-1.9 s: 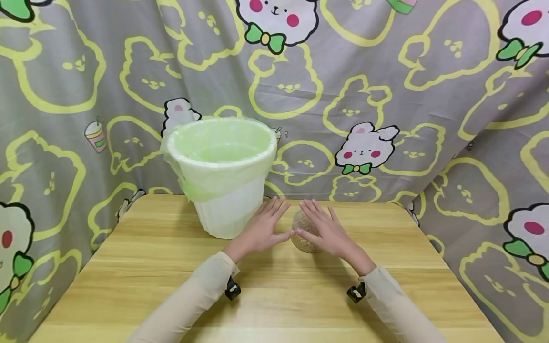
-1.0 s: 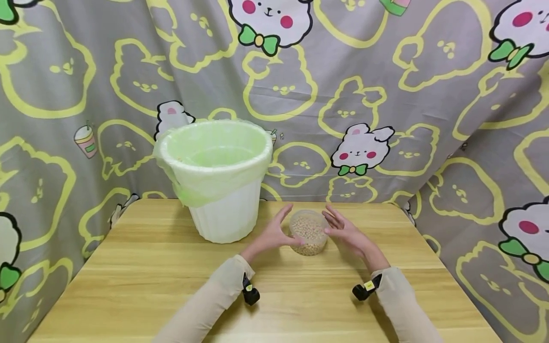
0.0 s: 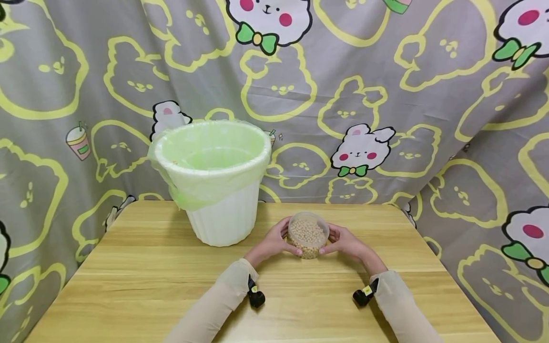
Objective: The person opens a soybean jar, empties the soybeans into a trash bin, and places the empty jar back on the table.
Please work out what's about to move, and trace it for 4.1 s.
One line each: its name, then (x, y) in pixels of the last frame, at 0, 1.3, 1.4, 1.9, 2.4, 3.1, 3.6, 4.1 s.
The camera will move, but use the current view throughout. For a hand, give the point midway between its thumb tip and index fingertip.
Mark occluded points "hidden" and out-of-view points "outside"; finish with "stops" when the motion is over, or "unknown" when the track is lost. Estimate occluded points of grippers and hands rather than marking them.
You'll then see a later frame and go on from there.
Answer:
clear plastic jar: (308, 236) (319, 204) (319, 204) (317, 206) (316, 203) (316, 203) (325, 203) (335, 199)
round translucent lid: (308, 229) (320, 193) (320, 193) (317, 196) (315, 194) (315, 192) (309, 188) (302, 185)
soybeans: (307, 238) (319, 208) (319, 207) (317, 207) (316, 202) (316, 203) (326, 204) (336, 200)
left hand: (300, 234) (311, 198) (311, 196) (310, 193) (311, 193) (308, 188) (301, 185) (293, 183)
right hand: (319, 238) (321, 201) (322, 199) (318, 203) (316, 203) (318, 202) (326, 200) (335, 197)

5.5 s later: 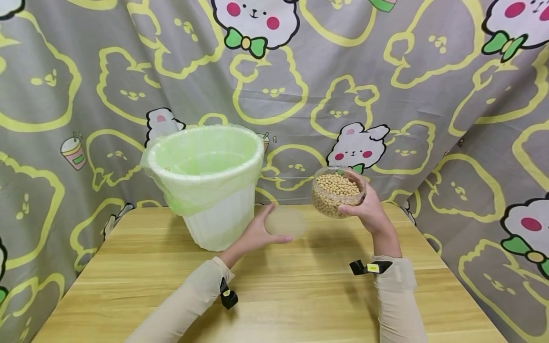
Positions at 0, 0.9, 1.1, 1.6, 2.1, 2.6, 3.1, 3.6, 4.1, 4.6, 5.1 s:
clear plastic jar: (337, 192) (331, 195) (331, 195) (330, 195) (329, 195) (329, 196) (330, 195) (333, 195) (332, 193) (316, 166) (289, 139)
round translucent lid: (286, 224) (282, 236) (281, 238) (282, 241) stops
soybeans: (336, 193) (330, 195) (330, 195) (330, 196) (328, 195) (329, 196) (330, 195) (332, 195) (331, 193) (315, 167) (289, 141)
left hand: (282, 220) (278, 231) (277, 233) (276, 239) (277, 241) (278, 240) (285, 206) (248, 166) (208, 173) stops
right hand: (342, 189) (336, 191) (335, 191) (334, 192) (334, 193) (333, 193) (335, 192) (338, 191) (337, 190) (321, 161) (292, 130)

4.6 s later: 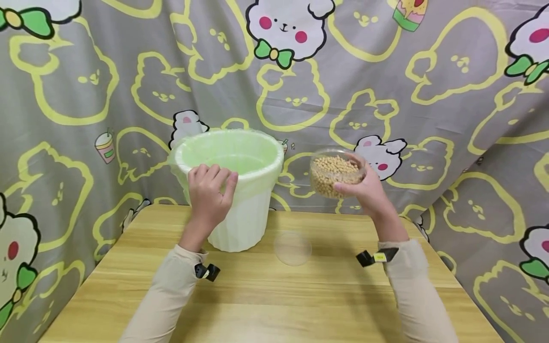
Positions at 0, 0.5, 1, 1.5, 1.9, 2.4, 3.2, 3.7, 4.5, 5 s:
clear plastic jar: (336, 173) (311, 146) (299, 127) (291, 128) (290, 126) (289, 126) (289, 125) (287, 125) stops
soybeans: (335, 174) (311, 148) (299, 130) (287, 134) (287, 133) (285, 135) (285, 137) (282, 139) (278, 140) (278, 142)
right hand: (342, 170) (315, 138) (300, 122) (293, 123) (291, 124) (291, 122) (291, 120) (287, 121) (282, 121) (281, 122)

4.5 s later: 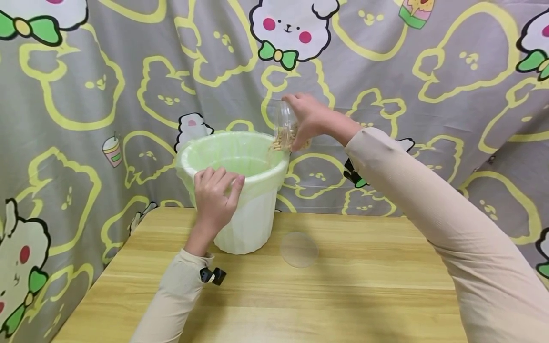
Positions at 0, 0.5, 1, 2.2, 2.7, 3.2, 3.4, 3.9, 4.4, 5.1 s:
clear plastic jar: (288, 126) (288, 126) (286, 125) (280, 126) (274, 129) (269, 135) (269, 135) (269, 135) (267, 121) (291, 123)
right hand: (287, 122) (286, 123) (286, 123) (278, 127) (271, 129) (269, 129) (269, 131) (268, 125) (268, 117) (296, 125)

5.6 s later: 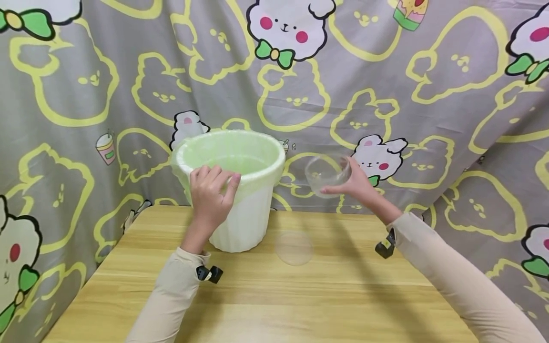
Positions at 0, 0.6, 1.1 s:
clear plastic jar: (328, 173) (332, 225) (331, 234)
right hand: (332, 173) (338, 219) (339, 232)

